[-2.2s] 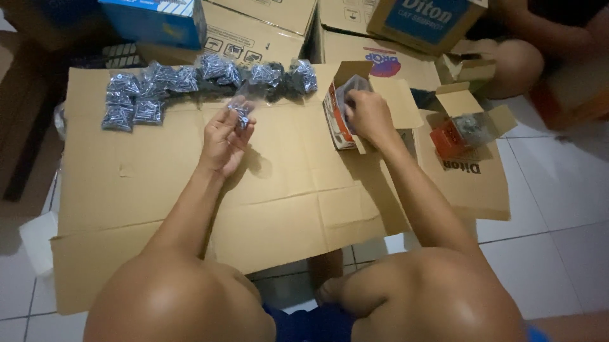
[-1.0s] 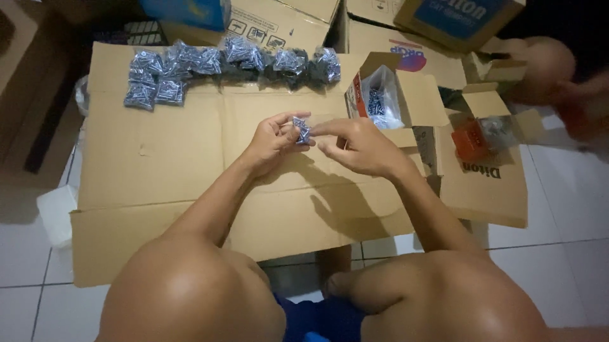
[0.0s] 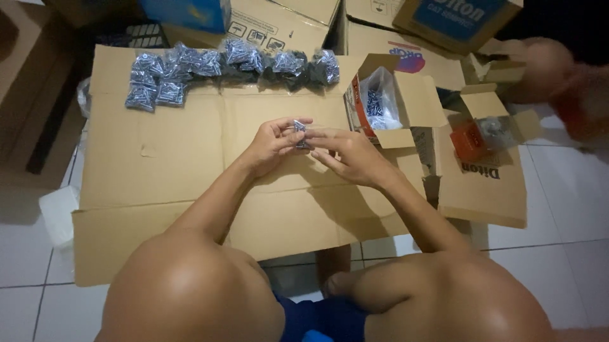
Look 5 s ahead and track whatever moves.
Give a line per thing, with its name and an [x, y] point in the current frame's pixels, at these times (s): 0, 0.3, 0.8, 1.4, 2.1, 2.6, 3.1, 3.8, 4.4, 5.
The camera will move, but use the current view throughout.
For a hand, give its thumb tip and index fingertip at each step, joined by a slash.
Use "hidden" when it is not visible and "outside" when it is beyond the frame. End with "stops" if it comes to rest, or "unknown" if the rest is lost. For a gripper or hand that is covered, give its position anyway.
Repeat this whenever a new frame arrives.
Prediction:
small clear plastic bag of screws: [300, 135] [301, 133] [263, 106] [262, 105] [210, 54] [272, 124] [281, 120] [290, 122] [293, 125] [292, 129]
left hand: [303, 132]/[309, 118] [303, 129]/[308, 120] [256, 98]/[259, 91] [256, 97]/[259, 91] [219, 54]/[216, 31] [275, 117]/[270, 106] [282, 115]/[279, 103] [286, 114]/[287, 106] [289, 120]/[290, 110] [286, 125]/[293, 111]
right hand: [315, 152]/[304, 144] [318, 142]/[311, 138] [360, 114]/[363, 104] [360, 106]/[365, 105] [370, 103]/[372, 104] [370, 107]/[372, 102] [315, 101]/[317, 91] [324, 108]/[322, 98] [327, 103]/[325, 95] [305, 123]/[296, 115]

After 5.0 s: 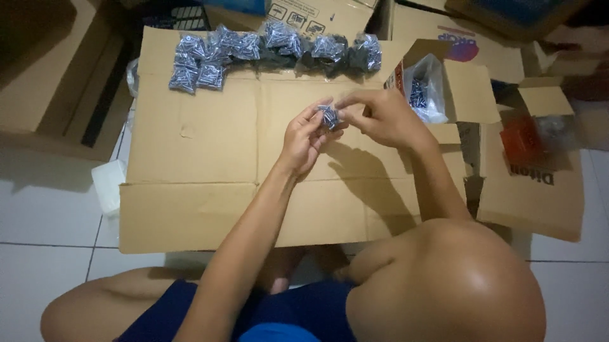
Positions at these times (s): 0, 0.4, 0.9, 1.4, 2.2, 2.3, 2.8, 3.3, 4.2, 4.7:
small clear plastic bag of screws: [328, 117] [333, 116] [330, 115] [334, 110] [308, 101] [297, 97] [290, 95] [296, 100] [328, 116] [327, 115]
left hand: [321, 112]/[329, 99] [328, 115]/[333, 98] [325, 111]/[332, 103] [329, 113]/[338, 105] [301, 102]/[309, 94] [291, 98]/[299, 91] [282, 96]/[292, 90] [290, 100]/[298, 95] [330, 114]/[333, 110] [330, 115]/[333, 111]
right hand: [343, 112]/[334, 103] [346, 105]/[334, 102] [351, 105]/[336, 91] [346, 92]/[343, 91] [435, 80]/[417, 72] [443, 100]/[421, 89] [409, 102]/[412, 97] [407, 100]/[415, 98] [358, 95]/[354, 87] [343, 111]/[337, 104]

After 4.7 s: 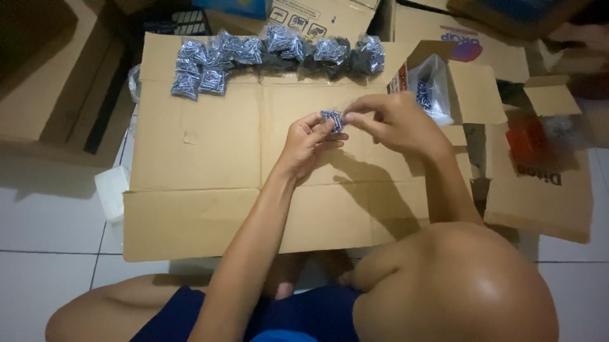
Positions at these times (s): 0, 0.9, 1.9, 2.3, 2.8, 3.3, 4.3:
left hand: [334, 120]/[337, 116] [328, 114]/[336, 113] [328, 115]/[337, 113] [326, 115]/[336, 111] [329, 115]/[337, 109] [328, 116]/[334, 107] [323, 115]/[325, 104]
right hand: [348, 117]/[343, 109] [347, 116]/[338, 115] [349, 121]/[338, 113] [343, 122]/[332, 114] [347, 113]/[338, 117] [360, 108]/[343, 92] [413, 78]/[404, 70]

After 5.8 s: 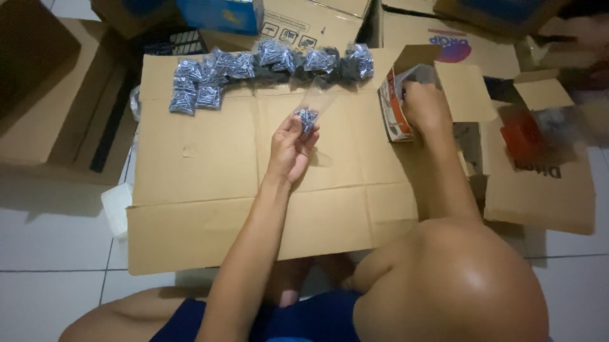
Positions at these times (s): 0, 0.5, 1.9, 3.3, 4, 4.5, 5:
left hand: [298, 118]/[303, 107] [299, 118]/[305, 110] [301, 118]/[308, 106] [305, 117]/[309, 107] [305, 118]/[310, 108] [306, 120]/[309, 106] [306, 129]/[312, 112]
right hand: [402, 103]/[403, 97] [407, 108]/[405, 117] [412, 84]/[425, 78] [422, 89]/[416, 67] [404, 118]/[408, 110] [409, 124]/[409, 109] [419, 114]/[419, 109]

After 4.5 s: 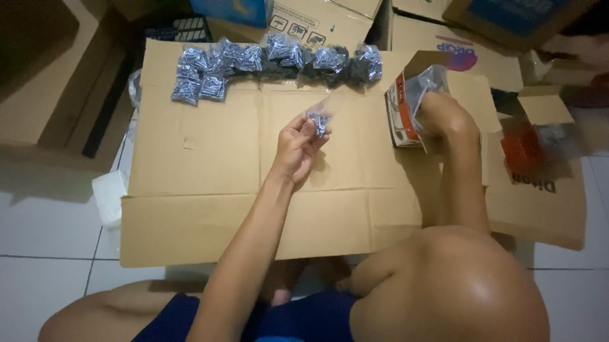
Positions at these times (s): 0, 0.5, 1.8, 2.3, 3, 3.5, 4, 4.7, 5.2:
small clear plastic bag of screws: [319, 123] [321, 127] [331, 133] [330, 132] [322, 124] [305, 117] [307, 118] [340, 140] [338, 141]
left hand: [313, 119]/[317, 106] [314, 129]/[320, 112] [330, 131]/[334, 116] [329, 130]/[333, 115] [315, 123]/[323, 109] [295, 114]/[301, 103] [300, 117]/[304, 106] [337, 134]/[341, 122] [335, 133]/[341, 123]
right hand: [415, 131]/[416, 116] [426, 122]/[426, 116] [354, 143]/[351, 128] [350, 145]/[342, 135] [426, 98]/[423, 87] [420, 125]/[421, 116] [426, 111]/[427, 105] [366, 126]/[362, 119] [364, 123]/[362, 114]

